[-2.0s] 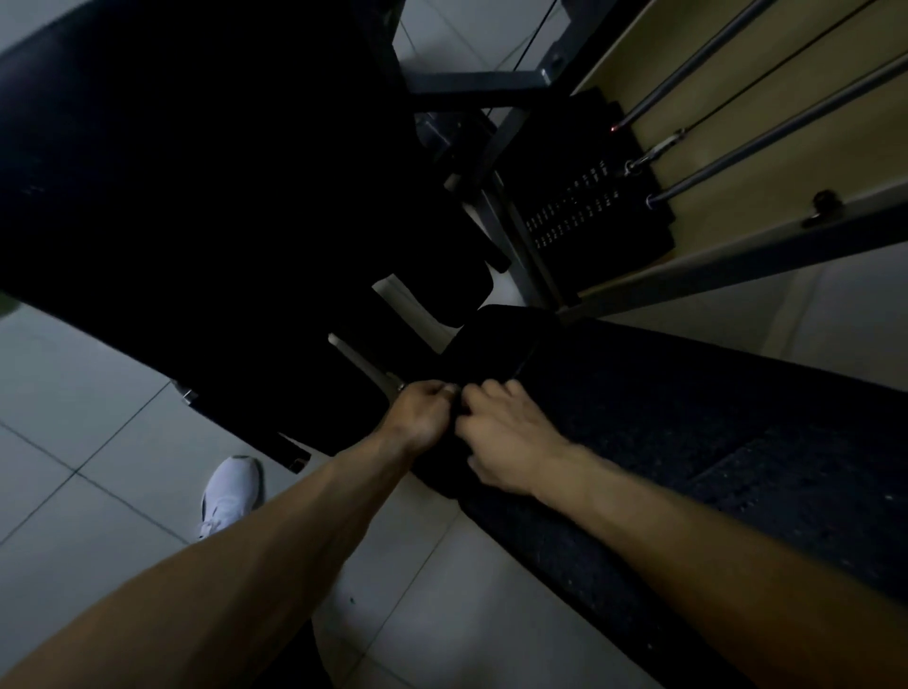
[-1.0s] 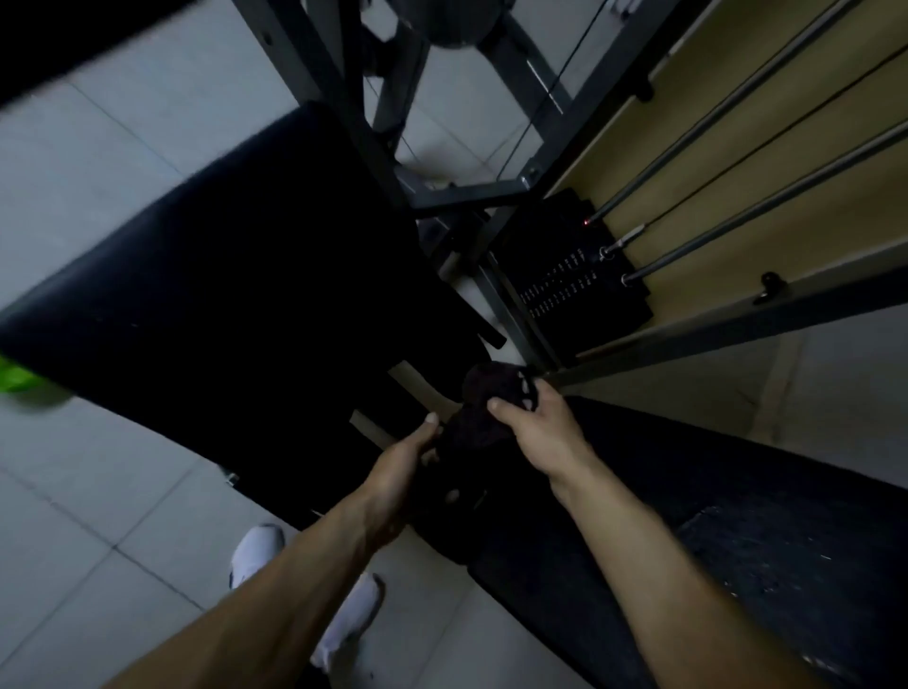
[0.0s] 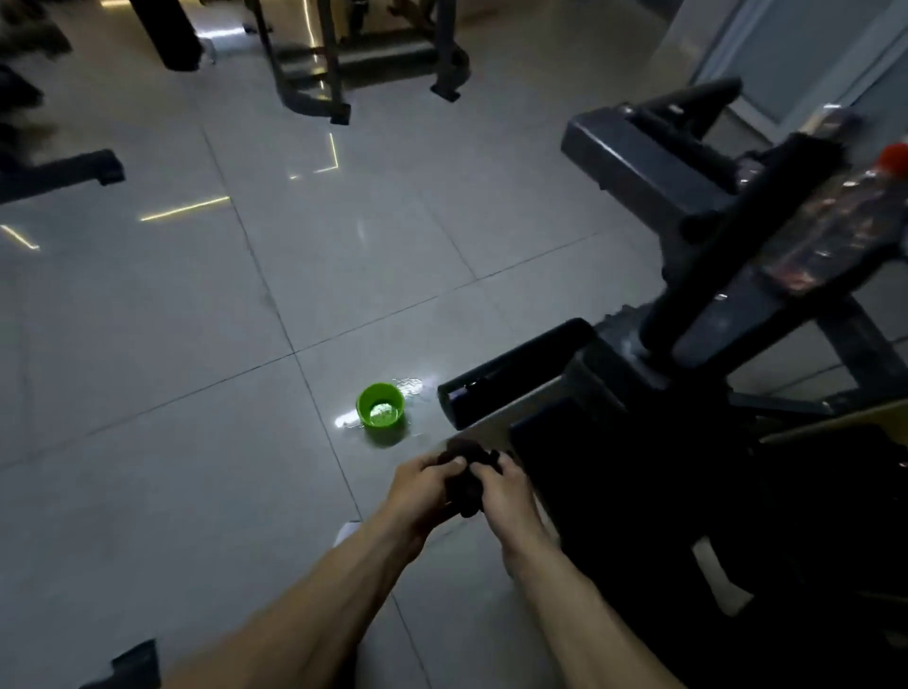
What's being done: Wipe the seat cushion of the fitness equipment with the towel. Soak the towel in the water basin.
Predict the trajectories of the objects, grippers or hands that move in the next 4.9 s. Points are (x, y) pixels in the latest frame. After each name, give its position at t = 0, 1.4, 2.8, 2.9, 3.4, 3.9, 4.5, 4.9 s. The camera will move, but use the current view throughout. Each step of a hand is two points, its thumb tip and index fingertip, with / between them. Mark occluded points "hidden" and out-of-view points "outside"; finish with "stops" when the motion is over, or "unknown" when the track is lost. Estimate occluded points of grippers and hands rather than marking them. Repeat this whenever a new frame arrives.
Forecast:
dark towel: (467, 476) (392, 426) (392, 440) (391, 441) (386, 444) (382, 451) (385, 435) (405, 399)
small green plastic basin: (380, 406) (386, 437) (384, 453) stops
left hand: (463, 466)/(469, 460) (370, 433)/(366, 416) (392, 425)/(388, 426) (391, 424)/(386, 432) (386, 428)/(383, 442) (385, 425)/(386, 442) (379, 427)/(381, 427) (398, 390)/(392, 380)
right hand: (476, 468)/(463, 455) (381, 432)/(384, 431) (400, 414)/(396, 428) (399, 414)/(395, 430) (390, 418)/(393, 437) (391, 418)/(396, 433) (387, 418)/(385, 423) (415, 400)/(413, 390)

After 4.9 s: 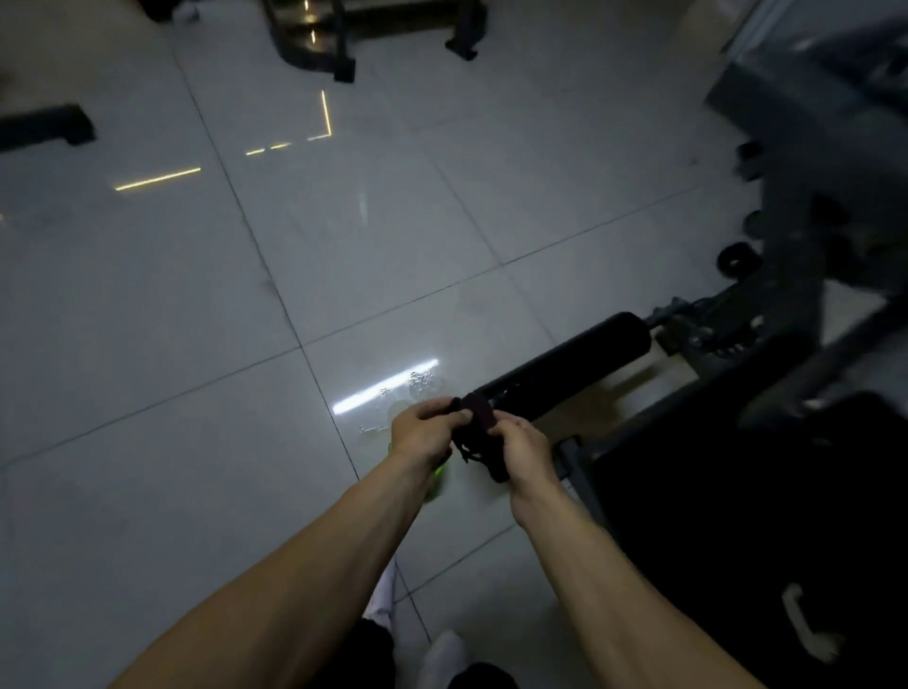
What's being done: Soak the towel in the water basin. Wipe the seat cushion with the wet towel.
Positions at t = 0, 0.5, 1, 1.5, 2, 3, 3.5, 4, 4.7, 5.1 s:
dark towel: (478, 430) outside outside outside outside outside outside outside outside outside
left hand: (472, 421)/(460, 407) outside outside outside outside outside outside unknown
right hand: (491, 433)/(485, 417) outside unknown

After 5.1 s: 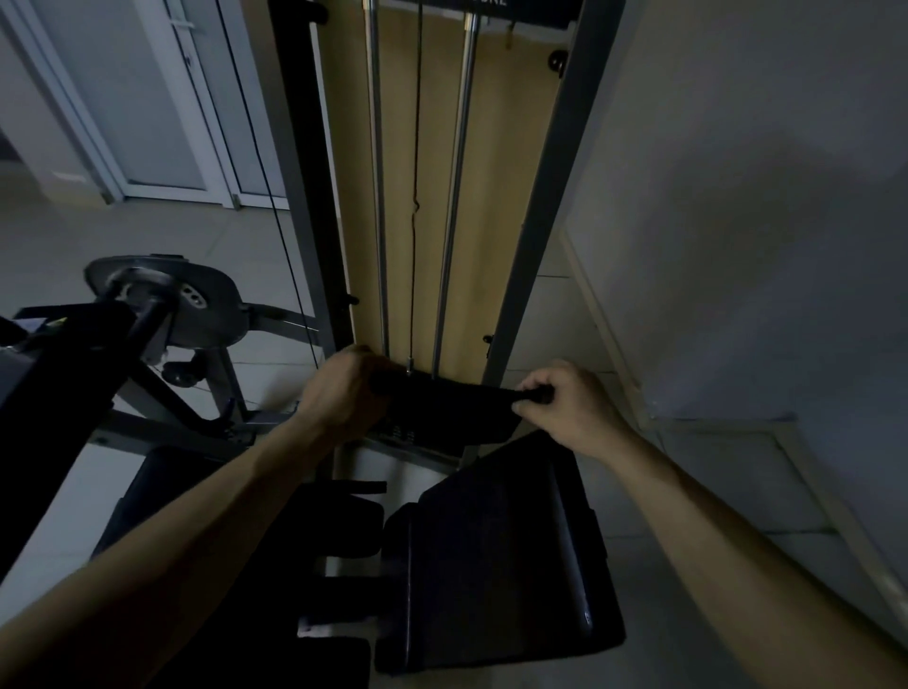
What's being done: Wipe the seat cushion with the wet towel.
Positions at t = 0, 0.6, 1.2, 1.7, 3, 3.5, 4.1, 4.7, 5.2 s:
dark towel: (451, 408) (457, 426) (519, 434) (582, 448) (517, 496) (505, 523) (495, 479) (468, 467) (450, 477)
left hand: (394, 389)/(401, 372) (440, 407)/(463, 404) (507, 443)/(491, 438) (503, 459)/(515, 446) (473, 527)/(470, 486) (457, 544)/(458, 496) (465, 568)/(443, 513) (443, 558)/(423, 526) (429, 575)/(422, 529)
right hand: (516, 405)/(515, 395) (488, 369)/(478, 371) (535, 423)/(558, 400) (575, 455)/(586, 420) (541, 515)/(503, 482) (507, 538)/(480, 533) (505, 484)/(473, 459) (478, 481)/(461, 450) (456, 486)/(437, 461)

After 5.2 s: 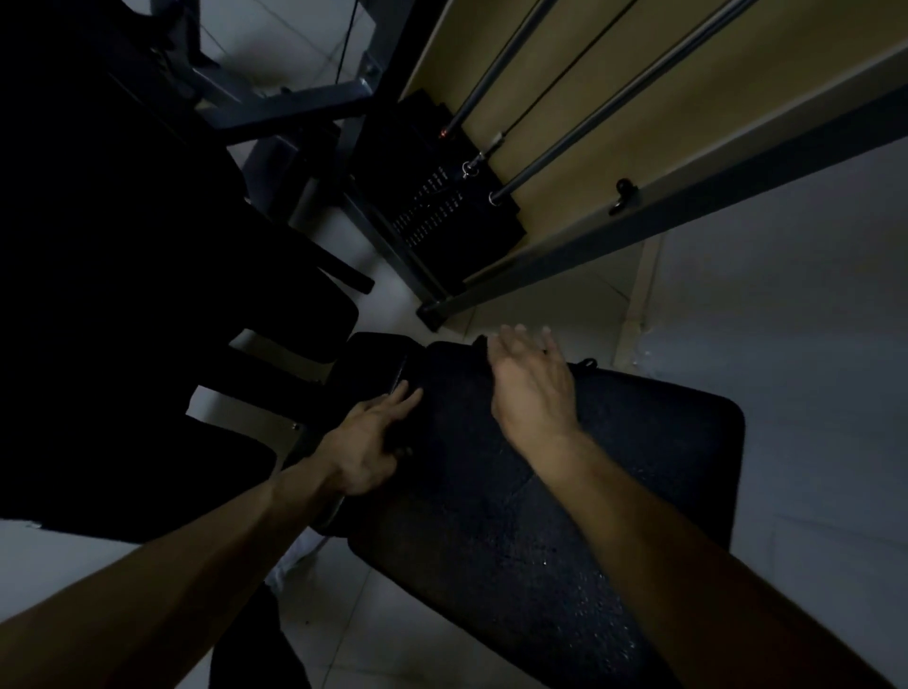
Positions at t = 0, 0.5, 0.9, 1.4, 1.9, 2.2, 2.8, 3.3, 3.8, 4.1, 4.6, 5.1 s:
dark towel: (508, 355) (464, 355) (451, 358) (381, 511) (367, 559) (431, 459) (467, 513) (503, 545) (555, 566) (617, 517) (685, 487) (699, 665)
left hand: (407, 451)/(419, 387) (404, 467)/(394, 395) (400, 469)/(365, 403) (327, 503)/(344, 452) (308, 512)/(345, 457) (357, 523)/(349, 463) (387, 523)/(371, 468) (430, 536)/(397, 481) (481, 570)/(420, 504) (530, 578)/(451, 500) (581, 604)/(475, 497) (583, 613)/(476, 497)
right hand: (512, 373)/(500, 321) (466, 369)/(449, 320) (454, 372)/(425, 342) (403, 519)/(349, 499) (386, 562)/(334, 542) (426, 462)/(389, 423) (483, 568)/(438, 514) (515, 593)/(474, 534) (558, 614)/(513, 553) (637, 550)/(598, 487) (703, 530)/(677, 463) (734, 679)/(703, 629)

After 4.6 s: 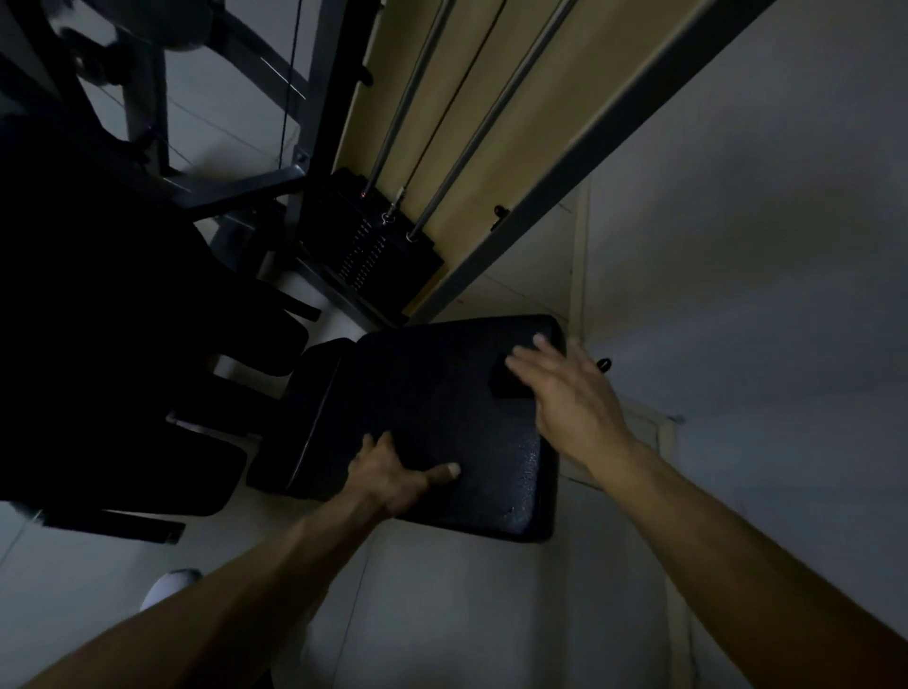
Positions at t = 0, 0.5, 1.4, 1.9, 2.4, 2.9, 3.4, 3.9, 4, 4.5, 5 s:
dark towel: (528, 378) (539, 479) (335, 482) (324, 479) (336, 433) (332, 560) (388, 528) (528, 551) (544, 548) (556, 446) (540, 307)
left hand: (462, 464)/(396, 429) (462, 466)/(397, 430) (273, 505)/(289, 462) (272, 502)/(285, 463) (259, 498)/(284, 463) (267, 504)/(289, 474) (363, 495)/(378, 479) (531, 494)/(530, 434) (545, 504)/(529, 436) (511, 428)/(523, 406) (498, 344)/(507, 329)
right hand: (548, 408)/(516, 360) (567, 488)/(533, 449) (336, 501)/(322, 465) (332, 481)/(312, 459) (330, 434)/(316, 419) (337, 564)/(332, 541) (391, 531)/(380, 512) (519, 553)/(524, 528) (531, 555)/(565, 536) (546, 438)/(575, 411) (544, 311)/(544, 291)

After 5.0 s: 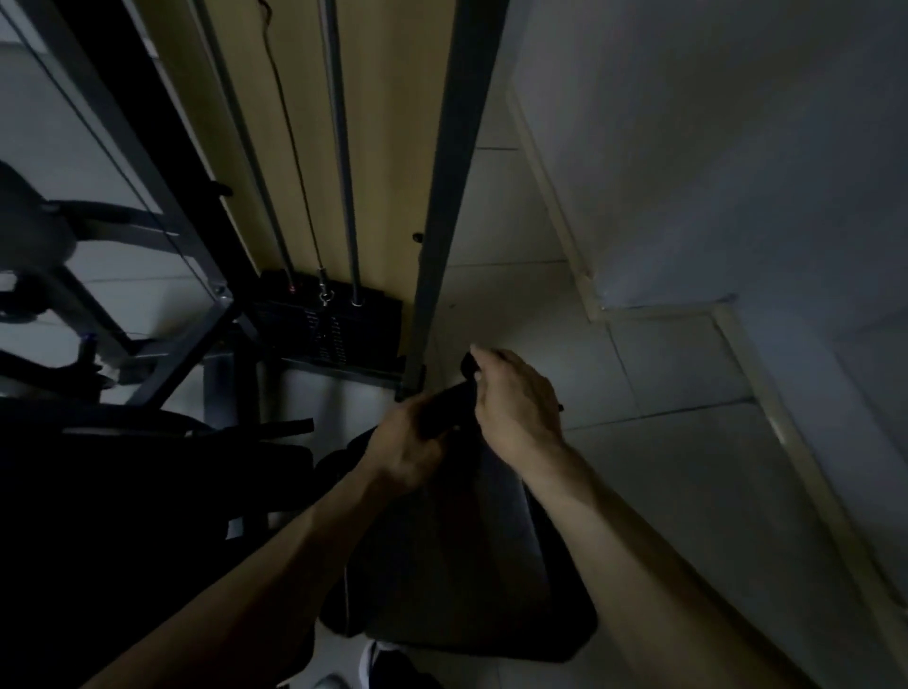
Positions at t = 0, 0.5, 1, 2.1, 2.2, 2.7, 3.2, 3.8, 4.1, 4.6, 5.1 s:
dark towel: (475, 369) (379, 419) (333, 441) (326, 464) (320, 469) (319, 488) (320, 511) (332, 485) (329, 533) (321, 535) (315, 527)
left hand: (453, 429)/(458, 402) (341, 487)/(331, 471) (328, 503)/(329, 476) (337, 538)/(327, 522) (335, 531)/(326, 520) (337, 543)/(327, 526) (330, 539)/(328, 532) (341, 540)/(328, 529) (341, 543)/(329, 532) (341, 572)/(332, 559) (335, 580)/(323, 561)
right hand: (480, 375)/(473, 347) (388, 415)/(389, 413) (330, 436)/(332, 431) (332, 474)/(314, 472) (327, 481)/(315, 476) (322, 491)/(311, 487) (326, 521)/(313, 522) (335, 487)/(309, 490) (340, 548)/(321, 549) (320, 548)/(310, 539) (317, 529)/(305, 523)

